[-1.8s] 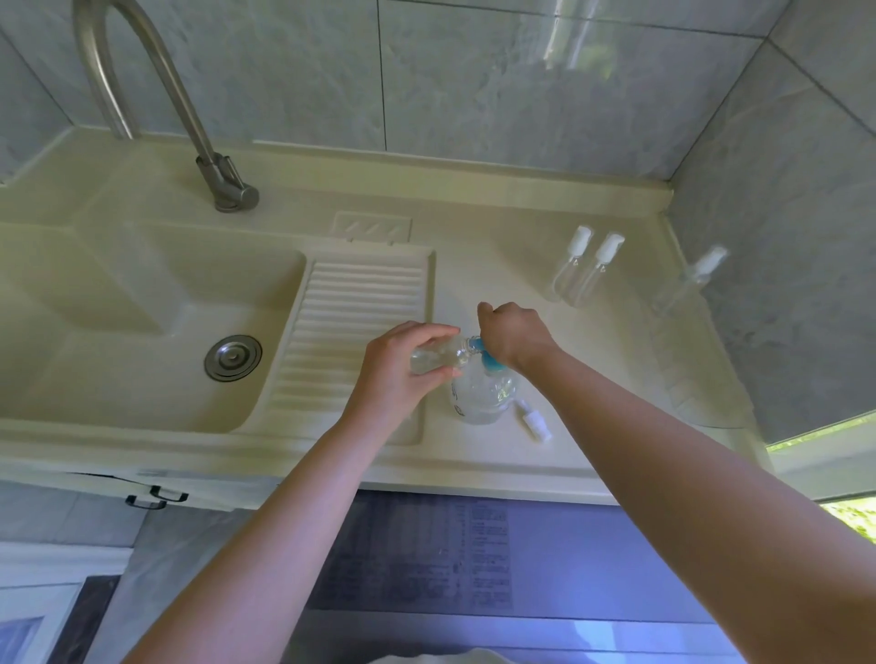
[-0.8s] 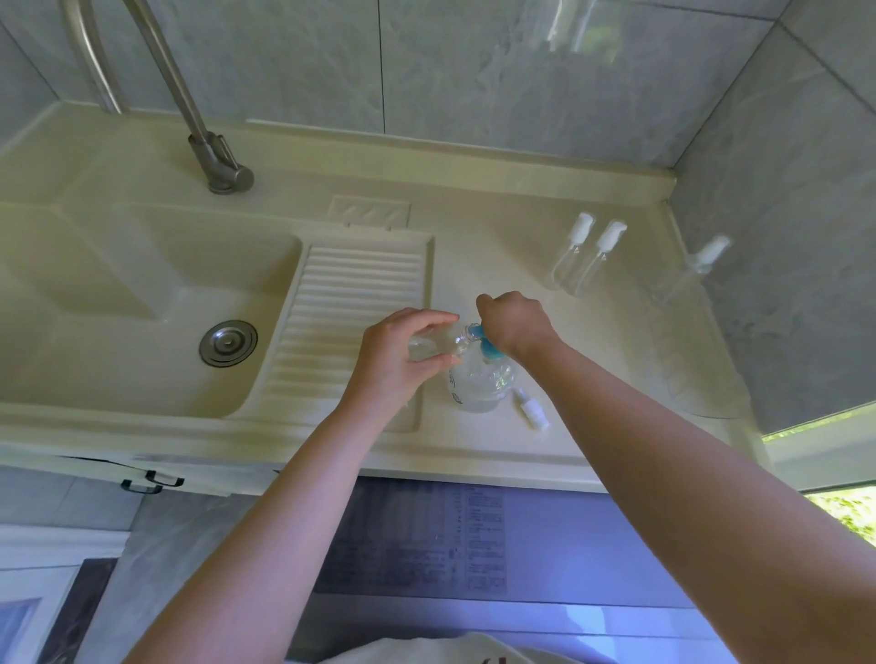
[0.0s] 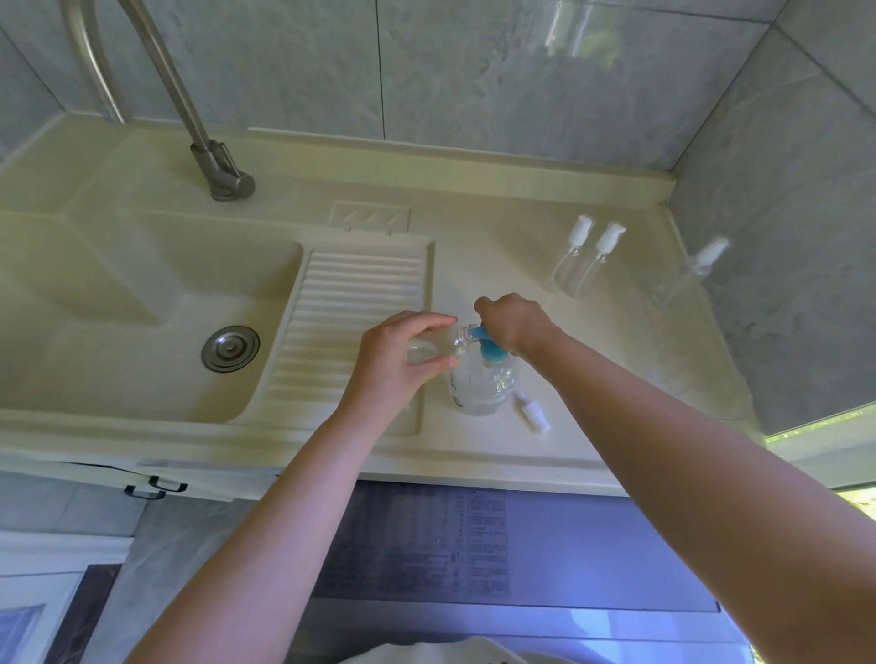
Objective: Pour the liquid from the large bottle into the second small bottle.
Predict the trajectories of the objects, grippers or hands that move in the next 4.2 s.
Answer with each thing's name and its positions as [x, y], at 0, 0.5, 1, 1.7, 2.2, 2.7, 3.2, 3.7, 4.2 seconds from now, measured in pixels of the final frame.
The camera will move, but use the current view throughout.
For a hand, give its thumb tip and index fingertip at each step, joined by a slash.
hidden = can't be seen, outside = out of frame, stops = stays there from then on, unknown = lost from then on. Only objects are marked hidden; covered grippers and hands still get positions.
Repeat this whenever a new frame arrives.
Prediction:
right hand: [491, 319]/[495, 331] [489, 318]/[495, 328] [489, 317]/[496, 325] [498, 321]/[500, 328] [493, 321]/[507, 325] [494, 320]/[510, 318] [489, 319]/[497, 323] [492, 321]/[500, 323] [495, 320]/[504, 327]

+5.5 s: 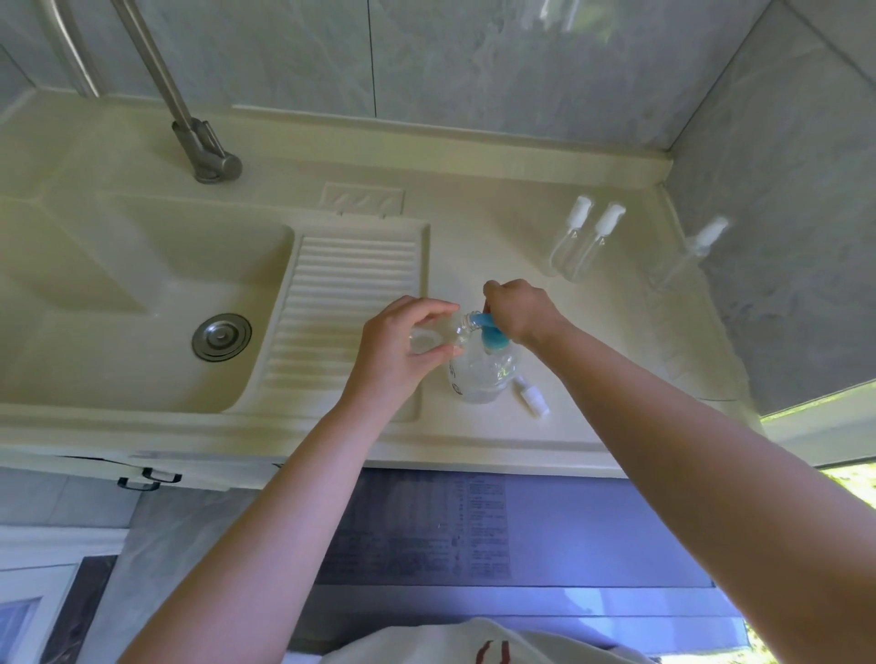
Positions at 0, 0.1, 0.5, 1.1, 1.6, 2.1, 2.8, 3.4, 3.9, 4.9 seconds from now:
right hand: [496, 299]/[492, 316] [492, 296]/[489, 317] [495, 295]/[492, 323] [492, 294]/[489, 321] [493, 307]/[495, 321] [493, 305]/[497, 317] [496, 308]/[499, 319] [497, 308]/[498, 314] [490, 300]/[493, 321] [479, 291]/[483, 321]

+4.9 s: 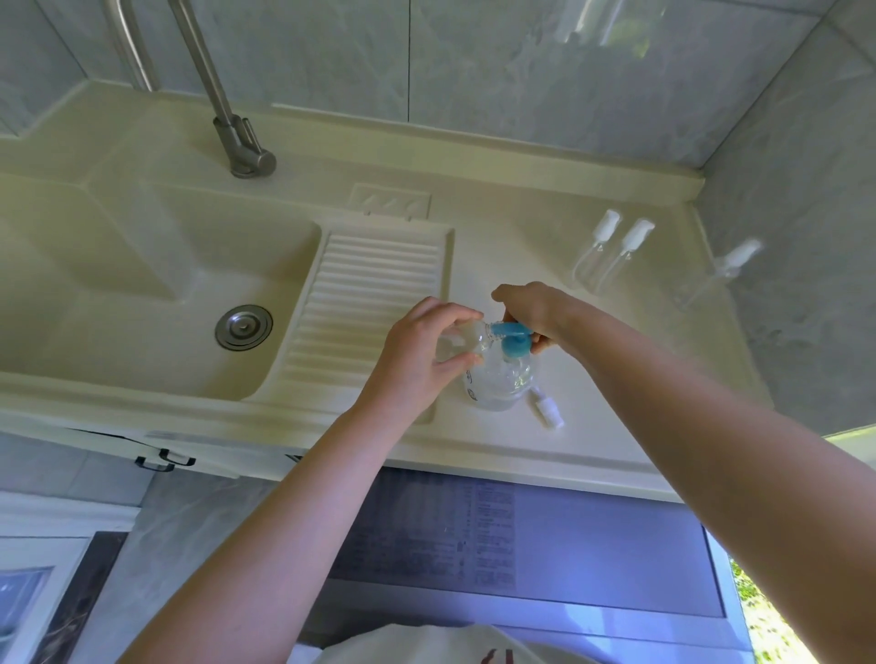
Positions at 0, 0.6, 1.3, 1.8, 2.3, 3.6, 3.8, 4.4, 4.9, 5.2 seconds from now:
right hand: [501, 298]/[504, 328] [507, 301]/[506, 327] [514, 299]/[512, 325] [509, 294]/[510, 323] [510, 295]/[510, 323] [528, 292]/[525, 314] [506, 290]/[509, 323] [507, 291]/[514, 323] stops

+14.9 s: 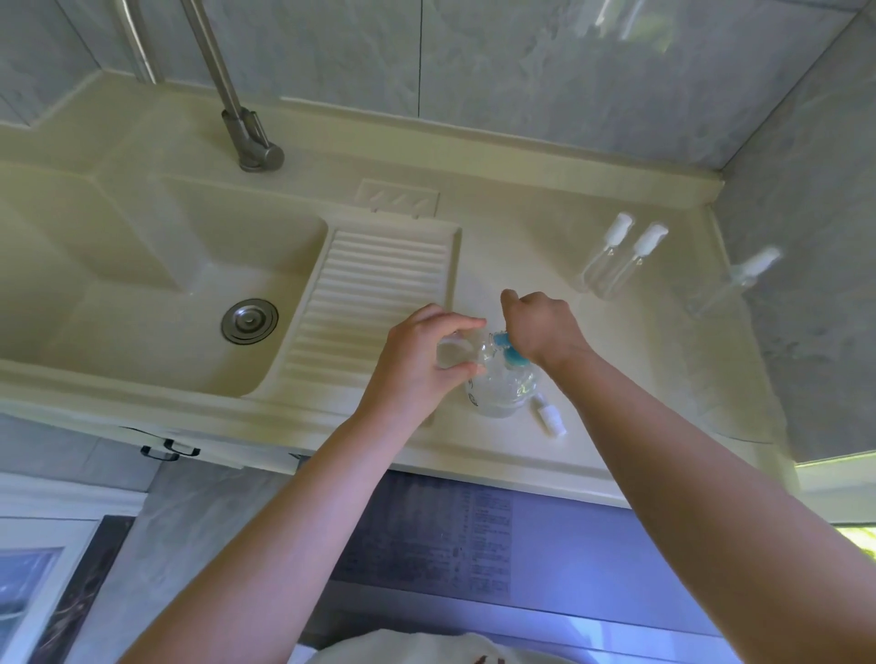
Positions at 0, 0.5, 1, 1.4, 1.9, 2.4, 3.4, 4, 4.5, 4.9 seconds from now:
right hand: [516, 299]/[515, 326] [506, 298]/[512, 329] [497, 296]/[507, 330] [495, 299]/[501, 327] [520, 302]/[517, 326] [506, 292]/[509, 327] [511, 291]/[510, 328] [521, 290]/[517, 321] [512, 295]/[515, 327] [513, 295]/[518, 326]

